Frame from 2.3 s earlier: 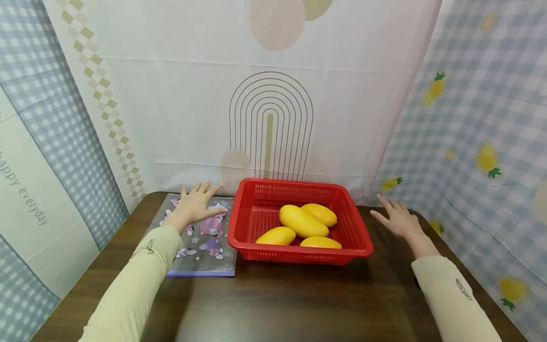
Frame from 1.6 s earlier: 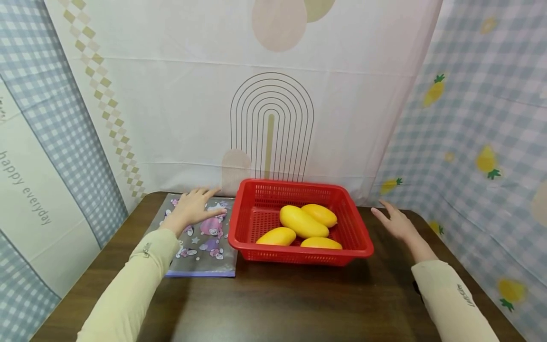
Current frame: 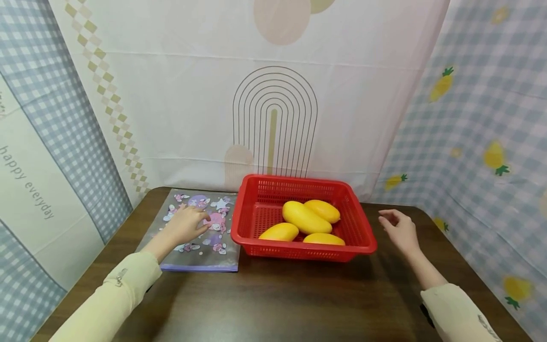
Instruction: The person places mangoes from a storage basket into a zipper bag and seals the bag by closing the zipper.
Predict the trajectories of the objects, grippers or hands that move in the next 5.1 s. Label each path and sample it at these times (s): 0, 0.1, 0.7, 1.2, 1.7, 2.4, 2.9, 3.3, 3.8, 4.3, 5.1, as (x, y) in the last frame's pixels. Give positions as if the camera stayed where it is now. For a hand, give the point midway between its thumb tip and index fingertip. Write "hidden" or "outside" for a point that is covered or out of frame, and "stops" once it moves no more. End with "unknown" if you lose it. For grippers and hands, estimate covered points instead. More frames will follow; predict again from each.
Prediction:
clear zipper bag with cartoon print: (195, 229) (195, 229) (195, 229) (195, 229) (195, 229) (190, 232) (183, 234) (183, 230) (182, 225) (182, 220) (189, 213)
left hand: (212, 223) (210, 226) (203, 241) (200, 252) (198, 262) (195, 266) (189, 266) (185, 259) (175, 250) (172, 236) (192, 215)
right hand: (381, 215) (380, 215) (374, 220) (355, 221) (332, 230) (310, 248) (301, 254) (292, 257) (289, 256) (268, 254) (229, 248)

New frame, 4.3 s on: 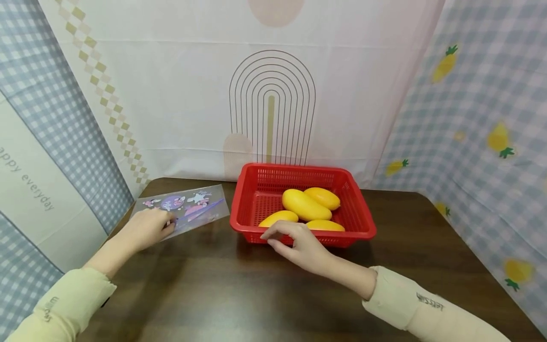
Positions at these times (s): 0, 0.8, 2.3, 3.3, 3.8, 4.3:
clear zipper bag with cartoon print: (178, 211) (184, 204) (187, 195) (194, 198) (197, 200) (200, 202)
left hand: (172, 227) (191, 206) (180, 163) (187, 170) (189, 174) (194, 177)
right hand: (266, 242) (228, 237) (210, 225) (205, 231) (207, 229) (212, 233)

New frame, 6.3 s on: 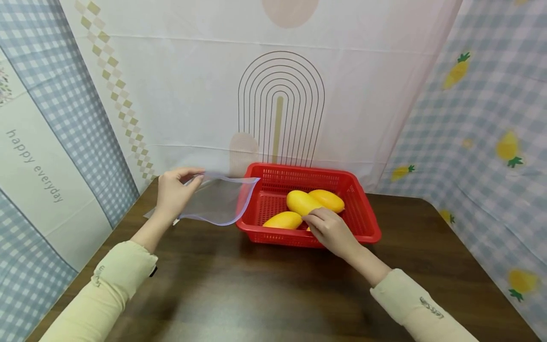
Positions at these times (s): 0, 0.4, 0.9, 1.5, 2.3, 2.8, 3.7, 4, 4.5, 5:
right hand: (305, 223) (315, 220) (316, 225) (318, 222) (319, 225) (318, 225) stops

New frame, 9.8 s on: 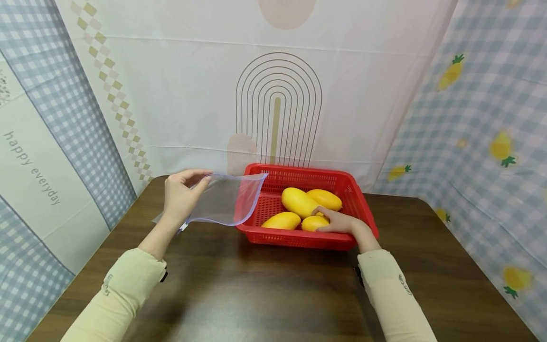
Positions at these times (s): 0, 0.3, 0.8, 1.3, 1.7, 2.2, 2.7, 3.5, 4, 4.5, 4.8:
yellow mango: (320, 225) (320, 225) (320, 223) (319, 223) (319, 222) (319, 220) (320, 216) (320, 211) (319, 209) (320, 207) (321, 203)
right hand: (316, 224) (314, 222) (313, 219) (315, 220) (316, 219) (317, 215) (318, 209) (320, 205) (319, 203) (319, 201) (321, 196)

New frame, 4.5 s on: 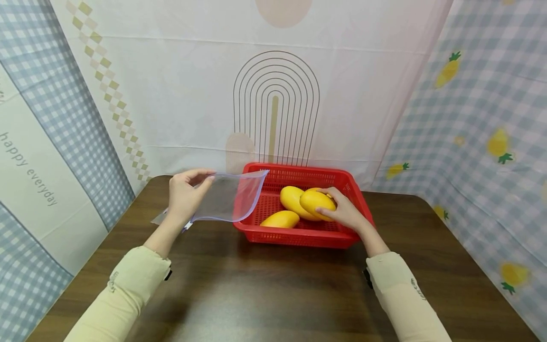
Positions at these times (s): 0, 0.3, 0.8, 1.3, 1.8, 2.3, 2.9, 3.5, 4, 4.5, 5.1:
clear zipper bag with cartoon print: (214, 197) (214, 197) (215, 197) (214, 198) (215, 198) (216, 198) (218, 200) (219, 204) (218, 204) (218, 204) (213, 209)
yellow mango: (319, 205) (320, 202) (318, 199) (311, 199) (295, 205) (284, 202) (267, 207) (259, 210) (253, 209) (243, 206) (199, 228)
left hand: (217, 174) (217, 174) (217, 174) (217, 174) (219, 174) (221, 174) (226, 178) (228, 180) (230, 179) (232, 179) (225, 177)
right hand: (317, 200) (319, 195) (318, 192) (310, 190) (293, 195) (285, 191) (268, 199) (258, 202) stops

